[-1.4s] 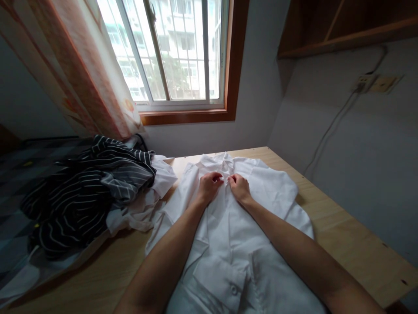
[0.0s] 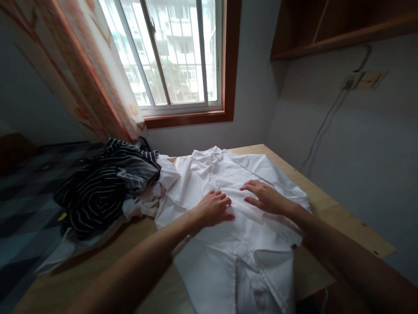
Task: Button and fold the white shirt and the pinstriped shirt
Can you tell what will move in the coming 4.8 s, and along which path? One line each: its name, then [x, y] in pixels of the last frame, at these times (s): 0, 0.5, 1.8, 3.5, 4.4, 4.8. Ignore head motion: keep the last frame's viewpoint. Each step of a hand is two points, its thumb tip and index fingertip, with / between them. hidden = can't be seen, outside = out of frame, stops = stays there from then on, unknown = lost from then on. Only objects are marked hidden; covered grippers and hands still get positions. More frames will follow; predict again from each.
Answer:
white button-up shirt: [230, 218] [224, 219] [226, 213] [224, 200] [224, 201] [227, 212]
left hand: [234, 215]/[231, 206] [148, 173]/[144, 176] [222, 186]/[218, 189] [225, 204]/[222, 196] unknown
right hand: [247, 197]/[240, 191] [236, 198]/[232, 194] [220, 186]/[221, 188] [228, 187]/[228, 179] [277, 203]/[288, 207] [230, 197]/[229, 198]

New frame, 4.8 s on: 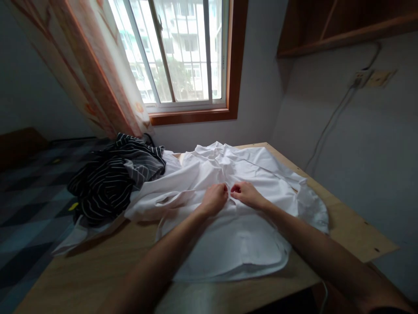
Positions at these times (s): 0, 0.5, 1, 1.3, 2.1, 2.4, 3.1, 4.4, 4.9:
white button-up shirt: [229, 208] [228, 204] [228, 203] [229, 204] [224, 199] [224, 194] [224, 193] stops
left hand: [226, 192]/[228, 195] [225, 188]/[227, 190] [225, 186]/[225, 189] [226, 185]/[226, 187] [209, 175]/[209, 175] [214, 179]/[217, 178] [224, 187]/[227, 186] [233, 189]/[235, 190] [227, 189]/[225, 186]
right hand: [232, 193]/[231, 194] [228, 189]/[228, 191] [228, 187]/[227, 188] [229, 185]/[228, 187] [233, 211]/[233, 204] [232, 186]/[232, 190] [233, 186]/[232, 185] [233, 186]/[232, 188] [239, 181]/[240, 188]

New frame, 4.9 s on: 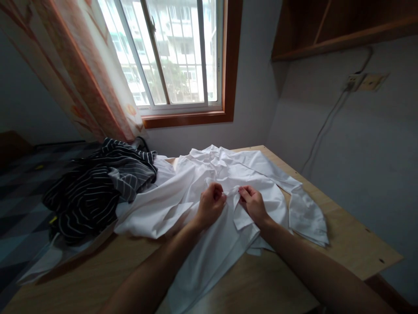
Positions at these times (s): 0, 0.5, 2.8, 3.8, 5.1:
white button-up shirt: [223, 201] [227, 200] [134, 176] [123, 174] [114, 180]
left hand: [224, 197]/[222, 194] [137, 155]/[130, 158] unknown

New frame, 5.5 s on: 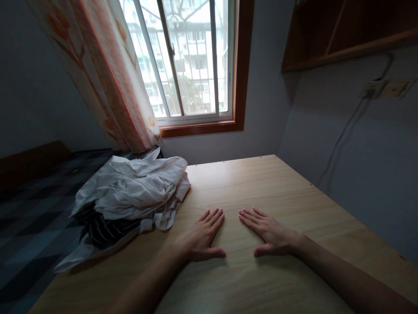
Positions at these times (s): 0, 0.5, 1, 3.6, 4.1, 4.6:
white button-up shirt: [134, 185] [134, 185] [140, 183] [221, 213] [207, 229] [210, 229]

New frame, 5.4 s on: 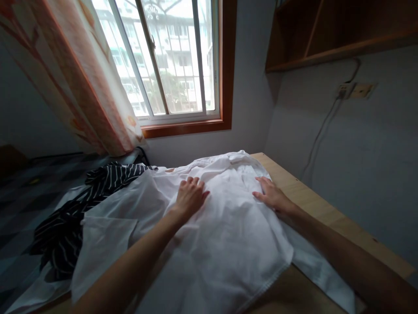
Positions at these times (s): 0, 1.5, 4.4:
left hand: [209, 193]/[204, 189] [242, 276]/[247, 249] [309, 263]/[312, 239]
right hand: [253, 193]/[254, 179] [273, 189]/[269, 183] [288, 179]/[272, 181]

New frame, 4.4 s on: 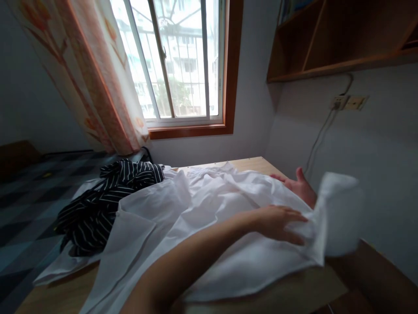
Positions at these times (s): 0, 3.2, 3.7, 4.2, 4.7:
white button-up shirt: [206, 222] [211, 211] [202, 217] [205, 228] [210, 223]
left hand: [298, 249]/[302, 230] [211, 202]/[200, 193] [143, 185]/[141, 185] [190, 203]/[193, 187] [206, 202]/[201, 183]
right hand: [283, 178]/[269, 180] [236, 178]/[234, 165] [264, 160]/[264, 153] [259, 220]/[260, 202] [313, 194]/[311, 197]

